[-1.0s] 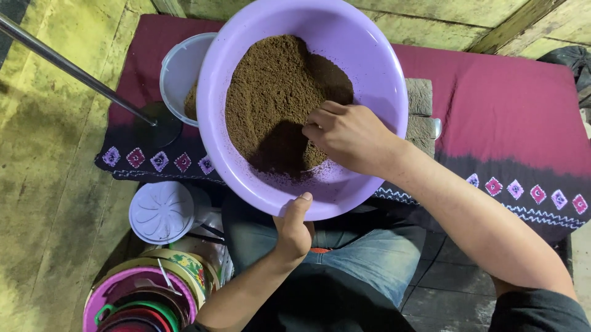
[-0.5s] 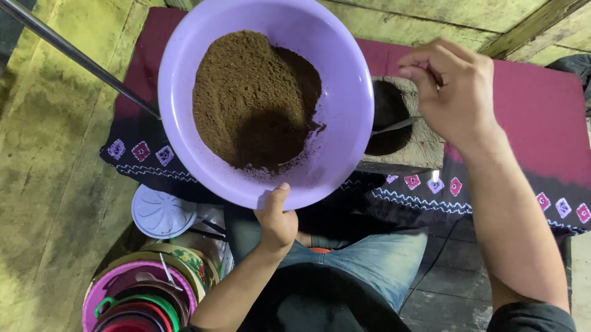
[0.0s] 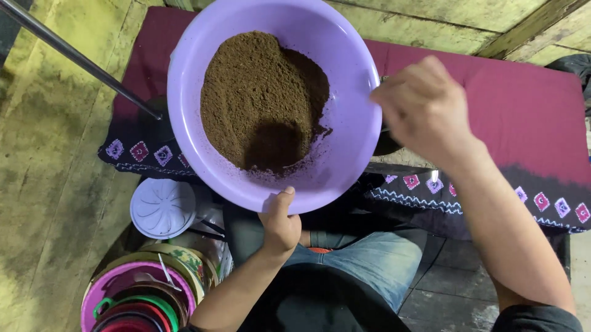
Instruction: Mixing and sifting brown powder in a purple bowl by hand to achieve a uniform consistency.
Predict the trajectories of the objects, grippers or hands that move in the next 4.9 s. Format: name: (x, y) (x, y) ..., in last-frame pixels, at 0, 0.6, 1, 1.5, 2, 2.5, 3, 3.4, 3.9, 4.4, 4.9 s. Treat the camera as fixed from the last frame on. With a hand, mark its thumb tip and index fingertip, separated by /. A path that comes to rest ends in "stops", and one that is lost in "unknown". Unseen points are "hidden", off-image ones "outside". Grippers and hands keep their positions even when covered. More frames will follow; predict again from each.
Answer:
purple plastic bowl of brown powder: (274, 103) (300, 110) (301, 109) (274, 111) (279, 114) (291, 112) (298, 114) (292, 113) (275, 120) (335, 138) (342, 142)
left hand: (292, 199)/(293, 191) (302, 202)/(308, 199) (302, 202)/(305, 199) (282, 207)/(285, 200) (284, 205)/(285, 208) (297, 215)/(293, 204) (309, 211)/(306, 203) (299, 209)/(299, 216) (287, 211)/(283, 213) (317, 229)/(315, 244) (325, 230)/(312, 242)
right hand: (375, 93)/(378, 103) (310, 148)/(328, 158) (320, 146)/(331, 153) (401, 76)/(395, 79) (394, 117)/(398, 119) (345, 160)/(347, 165) (345, 154)/(341, 161) (353, 138)/(352, 140) (389, 116)/(389, 102) (347, 141)/(334, 137) (354, 142)/(346, 145)

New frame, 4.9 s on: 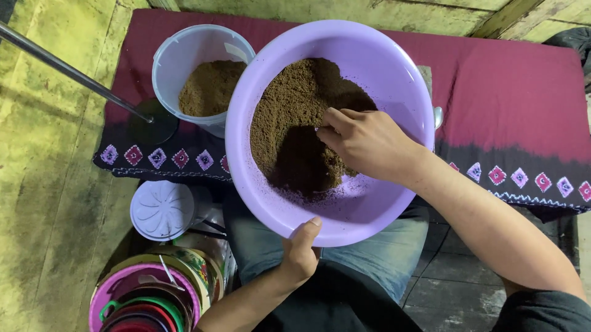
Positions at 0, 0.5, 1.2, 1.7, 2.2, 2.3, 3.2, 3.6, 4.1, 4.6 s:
purple plastic bowl of brown powder: (330, 133) (311, 129) (260, 119) (278, 123) (290, 124) (292, 124) (278, 122) (237, 119) (385, 168) (459, 248)
metal spoon: (437, 116) (437, 116) (437, 116) (437, 116) (437, 116) (437, 116) (394, 117) (384, 117) (413, 132) (442, 146)
left hand: (317, 222)/(305, 236) (304, 219)/(300, 234) (279, 212)/(275, 212) (296, 222)/(289, 217) (299, 223)/(297, 221) (299, 225)/(301, 224) (299, 222)/(288, 214) (264, 216)/(263, 217) (320, 214)/(327, 198) (393, 247)/(400, 242)
right hand: (339, 132)/(331, 136) (347, 111)/(345, 110) (387, 87)/(387, 89) (317, 130)/(320, 128) (311, 133)/(311, 138) (305, 129)/(308, 128) (357, 84)/(348, 91) (372, 106)/(378, 107) (470, 217)/(468, 165) (463, 311)/(464, 318)

